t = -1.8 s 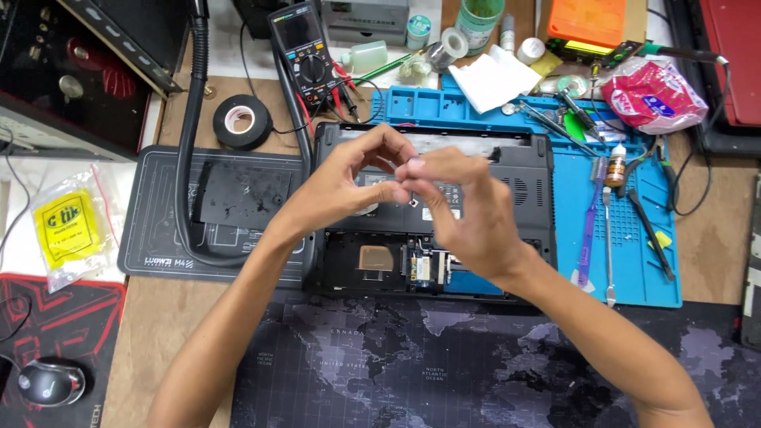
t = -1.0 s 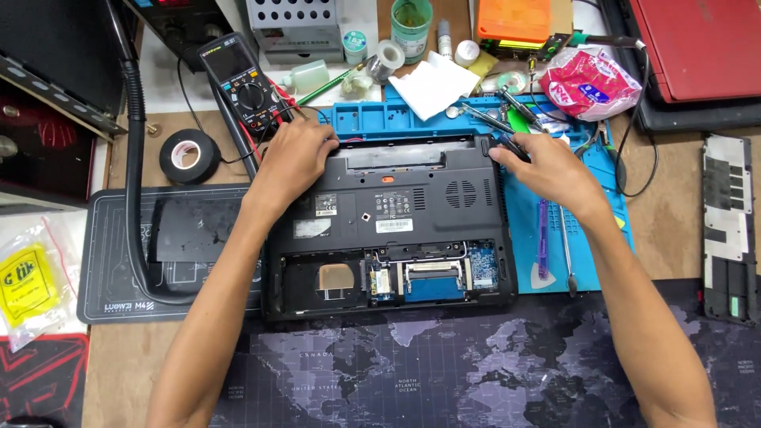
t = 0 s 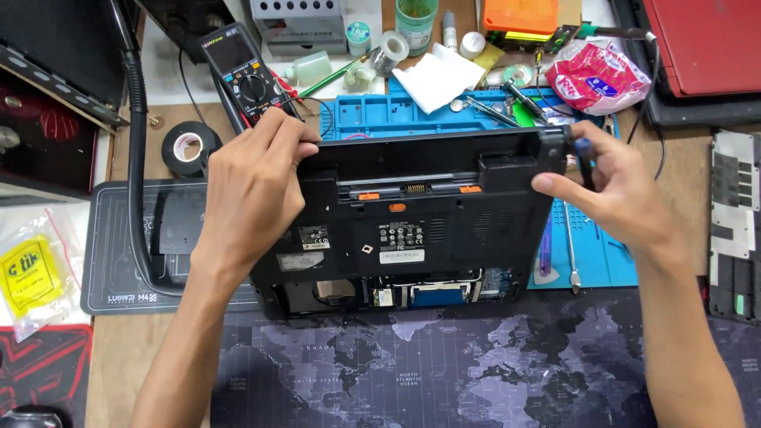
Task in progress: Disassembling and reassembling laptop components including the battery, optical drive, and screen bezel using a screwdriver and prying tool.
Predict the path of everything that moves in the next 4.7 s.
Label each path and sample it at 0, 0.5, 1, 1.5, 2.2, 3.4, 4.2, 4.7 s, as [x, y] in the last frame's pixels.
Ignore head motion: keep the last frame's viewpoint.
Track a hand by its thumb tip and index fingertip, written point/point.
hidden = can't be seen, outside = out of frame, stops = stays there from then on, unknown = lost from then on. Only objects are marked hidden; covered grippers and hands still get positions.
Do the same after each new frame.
black Acer laptop: [398, 224] [393, 230] [390, 237] stops
black screwdriver with blue cap: [584, 160] [542, 157] [524, 147] [466, 139] [479, 112] [522, 104] [566, 73] [524, 94]
left hand: [300, 138]/[304, 148] [326, 138]/[328, 143] [342, 149]/[341, 158] [371, 155]/[378, 148] [385, 111]/[385, 110] [373, 113]/[391, 104] [387, 131]/[374, 126] [393, 146]/[376, 139]
right hand: [535, 181]/[550, 157] [502, 164]/[514, 136] [489, 162]/[505, 148] [453, 146]/[423, 114] [465, 131]/[454, 92] [493, 108]/[483, 85] [543, 71]/[568, 53] [527, 84]/[545, 72]

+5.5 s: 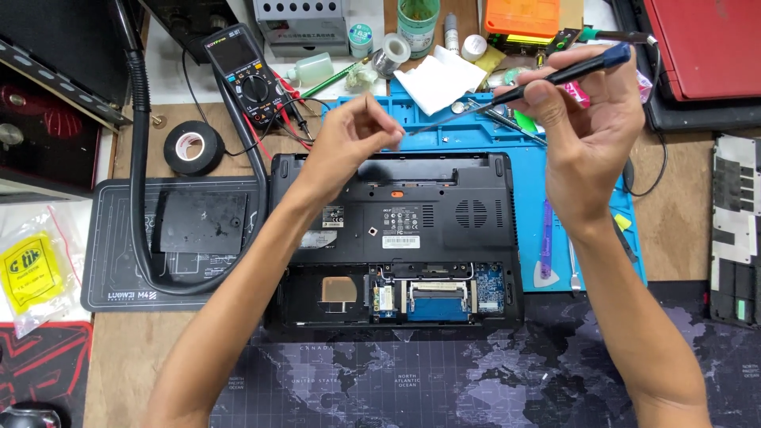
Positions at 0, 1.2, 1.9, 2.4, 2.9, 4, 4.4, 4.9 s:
black Acer laptop: [394, 241] [393, 242] [393, 240] [393, 244] [394, 244] [432, 237] [462, 232] [419, 234]
black screwdriver with blue cap: [529, 89] [514, 149] [513, 164] [524, 277] [500, 361] [546, 229] [546, 154] [448, 183]
left hand: [402, 135]/[390, 131] [261, 236]/[267, 216] [273, 251]/[263, 210] [380, 167]/[382, 154] [405, 152]/[376, 162] [326, 206]/[332, 225] [381, 307]/[391, 302] [384, 295]/[390, 293]
right hand: [532, 80]/[555, 64] [484, 159]/[514, 169] [494, 166]/[513, 157] [506, 292]/[528, 284] [476, 362]/[452, 373] [507, 250]/[528, 189] [467, 212]/[437, 151] [402, 252]/[362, 176]

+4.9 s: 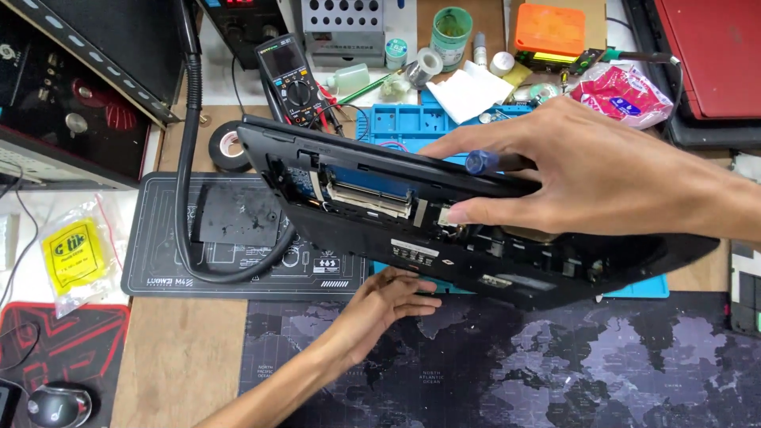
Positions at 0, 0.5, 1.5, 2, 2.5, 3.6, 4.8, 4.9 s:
black Acer laptop: [458, 220] [443, 227] [435, 245] [427, 251] [424, 247] [435, 296] [434, 285] [430, 291]
black screwdriver with blue cap: [499, 163] [535, 189] [514, 53] [478, 78] [481, 90] [543, 142] [557, 150] [557, 153]
left hand: [414, 284]/[420, 283] [435, 310]/[433, 286] [428, 385]/[409, 367] unknown
right hand: [455, 224]/[416, 158] [476, 240]/[426, 189] [484, 94]/[494, 91] [462, 99]/[481, 94] [466, 107]/[490, 104] [517, 162]/[535, 147] [539, 164]/[546, 147] [540, 167]/[554, 143]

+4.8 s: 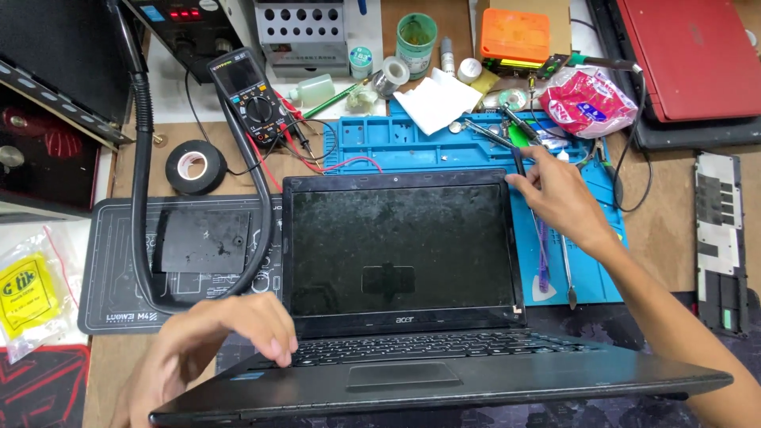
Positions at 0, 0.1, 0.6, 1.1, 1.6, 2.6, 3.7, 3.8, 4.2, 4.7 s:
black Acer laptop: [407, 311] [406, 311] [404, 300] [404, 300] [404, 300] [404, 300] [406, 320] [406, 323] [403, 318] [392, 264]
black screwdriver with blue cap: [522, 172] [523, 175] [545, 256] stops
dark metal tweezers: [490, 133] [490, 133] [485, 126] [489, 104] [500, 110] [469, 131] [539, 188] [540, 188] [575, 185] [601, 97]
left hand: [174, 410]/[273, 358] [104, 391]/[266, 325] [338, 154]/[333, 155] [323, 139]/[337, 144] [341, 139]/[345, 138] [379, 167]/[380, 168] [288, 219]/[294, 229] [287, 224]/[291, 236] [265, 232]/[269, 237] [230, 150]/[230, 155]
right hand: [510, 176]/[517, 157] [511, 178]/[524, 152] [498, 135]/[502, 129] [490, 121]/[502, 101] [480, 128]/[474, 105] [453, 139]/[450, 128] [513, 194]/[520, 200] [523, 196]/[533, 183] [551, 183]/[558, 198] [566, 91]/[551, 81]

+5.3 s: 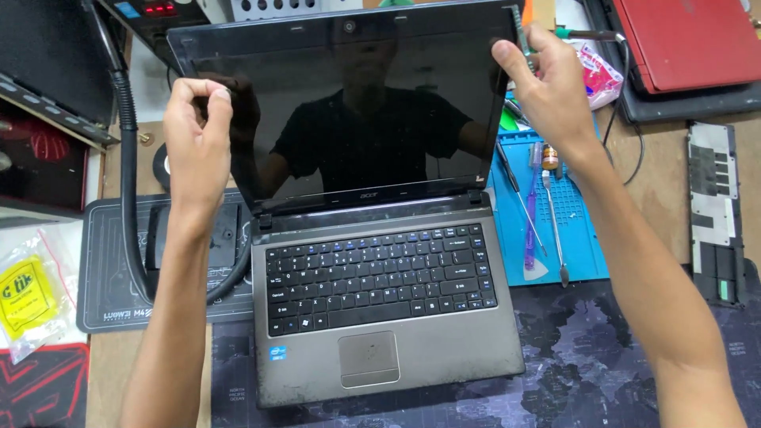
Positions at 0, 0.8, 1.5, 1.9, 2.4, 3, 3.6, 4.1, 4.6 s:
dark metal tweezers: [522, 38] [491, 56] [467, 105] [439, 156] [433, 162] [411, 159] [344, 172] [324, 173] [327, 168]
left hand: [220, 89]/[224, 98] [249, 90]/[254, 93] [338, 161]/[338, 163] [367, 185]/[374, 186] [365, 183]/[370, 182] [323, 175]/[337, 180] [286, 200]/[293, 196] [273, 200]/[280, 193] [271, 198]/[279, 189]
right hand: [496, 42]/[487, 39] [466, 61]/[489, 54] [471, 135]/[453, 101] [422, 163]/[426, 152] [419, 163]/[433, 153] [401, 161]/[414, 152] [334, 178]/[340, 166] [312, 177]/[317, 165] [316, 173]/[320, 161]

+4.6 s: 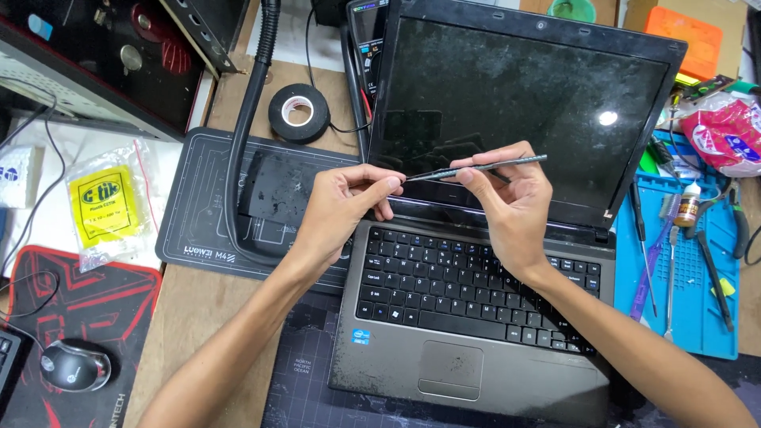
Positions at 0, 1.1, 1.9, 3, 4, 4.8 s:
dark metal tweezers: [476, 168] [439, 166] [429, 166] [440, 167] [499, 139] [619, 34]
left hand: [398, 182]/[404, 173] [344, 147]/[351, 150] [364, 183]/[370, 160] [365, 187]/[370, 167] [368, 184]/[368, 170] [372, 183]/[361, 177]
right hand: [462, 170]/[469, 158] [422, 169]/[430, 161] [410, 169]/[417, 161] [420, 170]/[424, 161] [485, 141]/[472, 131] [600, 100]/[619, 18]

